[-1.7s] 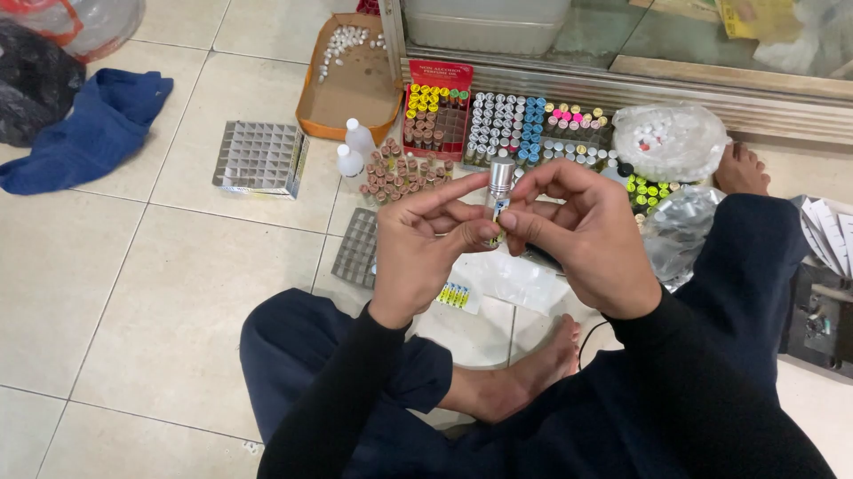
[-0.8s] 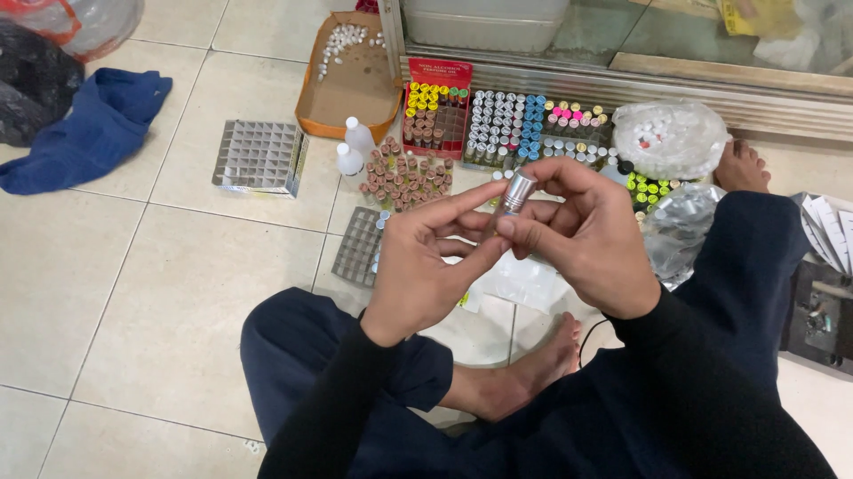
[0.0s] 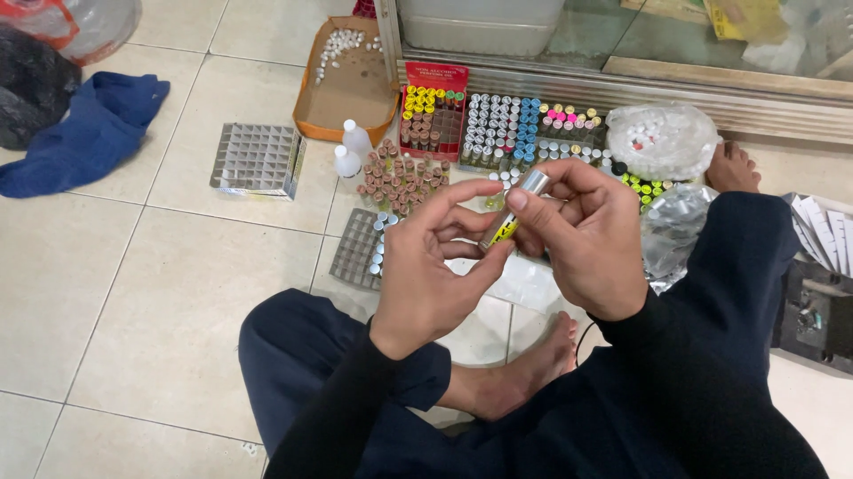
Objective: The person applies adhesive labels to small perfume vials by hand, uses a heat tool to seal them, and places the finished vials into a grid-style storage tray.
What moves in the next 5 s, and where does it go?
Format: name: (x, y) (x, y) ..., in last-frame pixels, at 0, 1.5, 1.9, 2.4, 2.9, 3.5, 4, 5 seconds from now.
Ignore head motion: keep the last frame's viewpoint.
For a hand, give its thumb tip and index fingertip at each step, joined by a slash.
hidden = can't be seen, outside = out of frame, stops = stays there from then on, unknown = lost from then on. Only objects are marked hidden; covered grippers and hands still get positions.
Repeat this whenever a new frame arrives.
small perfume vial with silver cap and yellow label: (513, 210) (515, 265) (517, 254) (516, 260) (510, 254) (464, 220) (449, 225) (466, 189)
black heat gun with red nozzle: hidden (555, 254) (555, 254) (555, 254) (553, 253) (552, 253) (552, 252) (582, 216)
left hand: (509, 244)/(499, 185) (502, 283)/(500, 260) (500, 268)/(485, 264) (487, 261)/(477, 268) (491, 286)/(486, 248) (469, 244)/(455, 208) (452, 244)/(443, 211) (471, 213)/(455, 174)
right hand: (514, 194)/(521, 186) (520, 274)/(530, 262) (517, 270)/(532, 256) (515, 275)/(528, 268) (516, 263)/(494, 220) (549, 259)/(545, 233) (548, 265)/(548, 235) (580, 247)/(557, 179)

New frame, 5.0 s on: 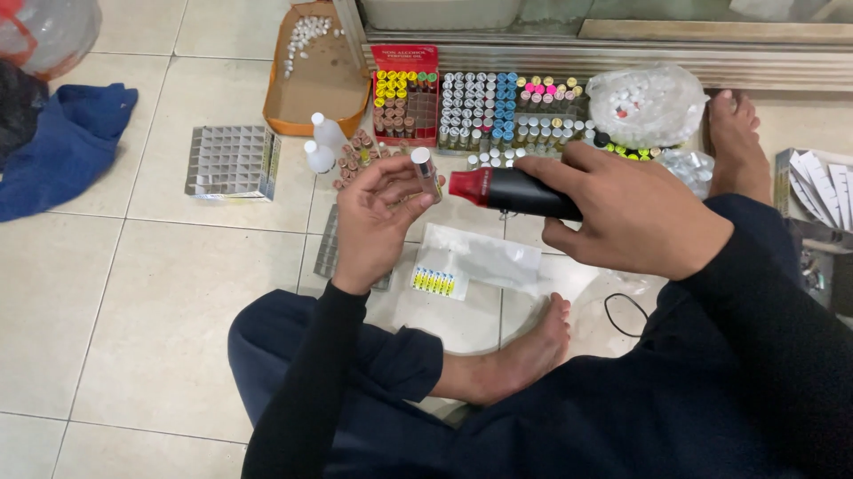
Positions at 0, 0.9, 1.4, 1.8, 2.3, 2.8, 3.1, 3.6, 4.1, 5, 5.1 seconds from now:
black heat gun with red nozzle: (549, 194) (550, 207) (544, 196) (546, 200) (545, 217) (539, 199) (539, 201) (545, 216) (540, 207) (544, 222) (540, 216)
right hand: (549, 228)/(522, 157) (545, 236)/(519, 176) (541, 230)/(516, 155) (542, 232)/(515, 161) (543, 243)/(515, 182) (536, 233)/(514, 155) (537, 233)/(513, 160) (544, 241)/(512, 179) (542, 237)/(514, 163) (541, 248)/(508, 186) (540, 246)/(508, 179)

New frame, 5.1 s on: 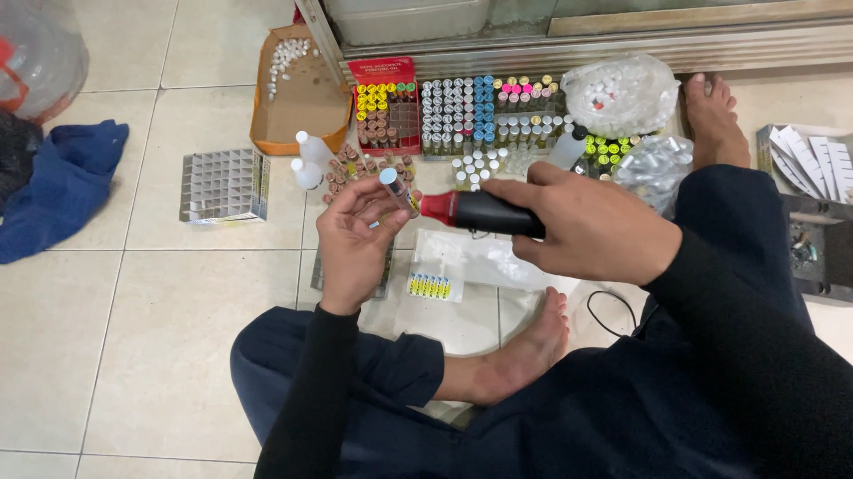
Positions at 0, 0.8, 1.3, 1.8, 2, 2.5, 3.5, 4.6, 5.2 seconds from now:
right hand: (517, 244)/(481, 182) (513, 230)/(482, 159) (524, 248)/(487, 190) (515, 237)/(482, 173) (521, 248)/(481, 188) (517, 245)/(477, 189) (519, 253)/(480, 197) (520, 249)/(483, 194) (508, 245)/(505, 189)

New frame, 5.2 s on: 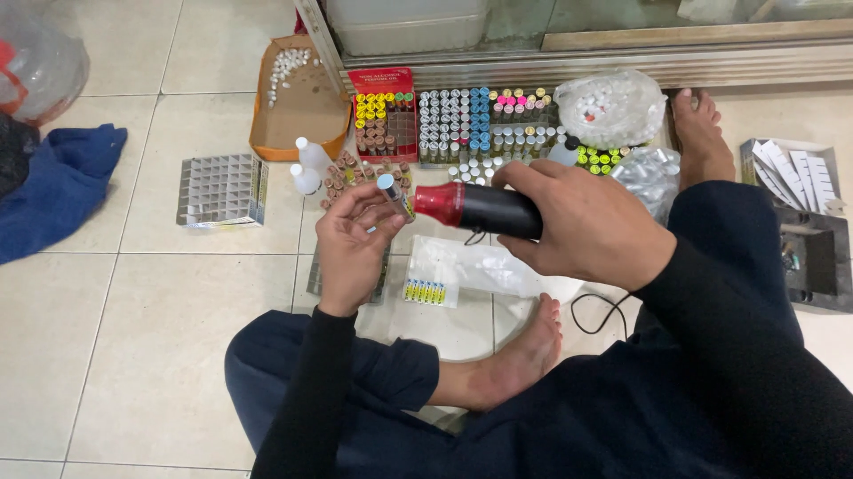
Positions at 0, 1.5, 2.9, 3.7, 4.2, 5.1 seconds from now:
black heat gun with red nozzle: (513, 213) (521, 196) (519, 206) (519, 209) (529, 231) (518, 205)
left hand: (407, 219)/(387, 187) (414, 220)/(401, 185) stops
right hand: (504, 247)/(502, 192) (526, 221)/(518, 181) (525, 230)/(515, 193) (526, 233)/(515, 196) (536, 247)/(519, 220) (523, 230)/(515, 192)

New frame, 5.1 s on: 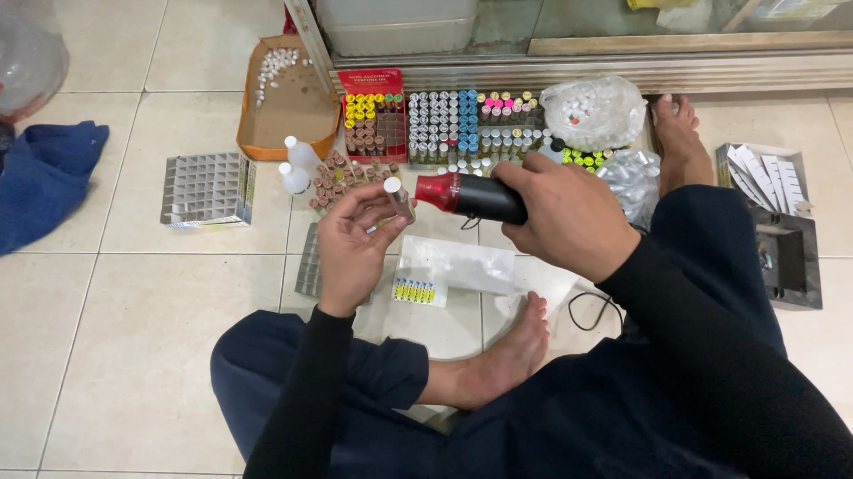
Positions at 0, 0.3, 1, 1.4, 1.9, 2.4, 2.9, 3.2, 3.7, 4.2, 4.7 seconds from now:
small perfume vial with silver cap and yellow label: (400, 201) (396, 197) (395, 197) (393, 207) (397, 226) (406, 231) (424, 235) (435, 235) (433, 240) (433, 238) (422, 240)
black heat gun with red nozzle: (507, 202) (506, 215) (514, 227) (508, 224) (518, 229) stops
left hand: (405, 220)/(390, 184) (403, 216)/(388, 182) (402, 218)/(387, 184) (396, 228)/(382, 195) (398, 244)/(388, 214) (408, 255)/(402, 221) (423, 255)/(423, 220) (432, 260)/(432, 225) (429, 265)/(429, 229) (442, 276)/(433, 233) (430, 265)/(428, 237)
right hand: (511, 227)/(503, 190) (514, 235)/(500, 203) (520, 244)/(505, 219) (495, 248)/(508, 219) (502, 247)/(525, 227) (510, 247)/(530, 230) (460, 232)/(450, 185) (446, 259)/(419, 201) (434, 245)/(407, 209) (426, 255)/(411, 217) (416, 239)/(403, 213)

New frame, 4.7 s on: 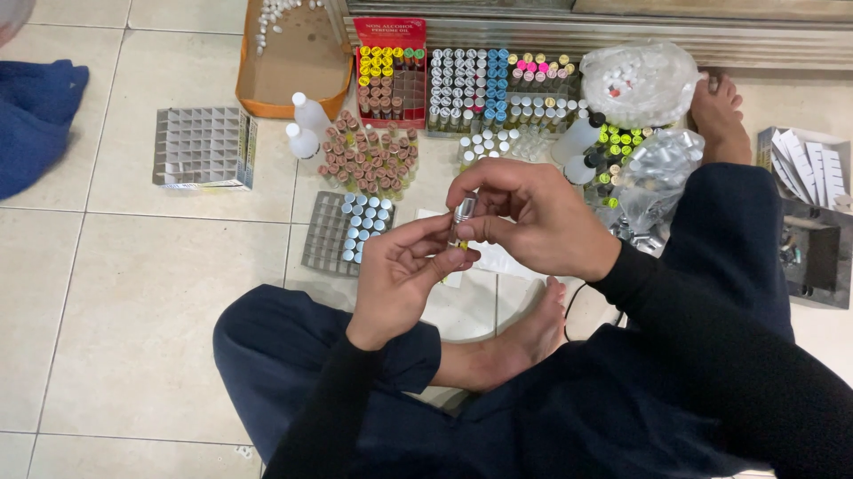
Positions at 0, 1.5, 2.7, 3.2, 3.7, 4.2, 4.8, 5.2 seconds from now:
small perfume vial with silver cap and yellow label: (460, 229) (475, 220) (437, 226) (364, 204) (336, 210) stops
left hand: (464, 256)/(462, 223) (457, 238)/(455, 225) (411, 254)/(404, 252) (286, 219)/(284, 213) (279, 208)/(279, 207) stops
right hand: (456, 229)/(444, 199) (479, 213)/(466, 206) (437, 234)/(427, 222) (368, 206)/(360, 182) (339, 214)/(332, 199) (336, 219)/(328, 210) (343, 223)/(338, 213) (344, 222)/(336, 212)

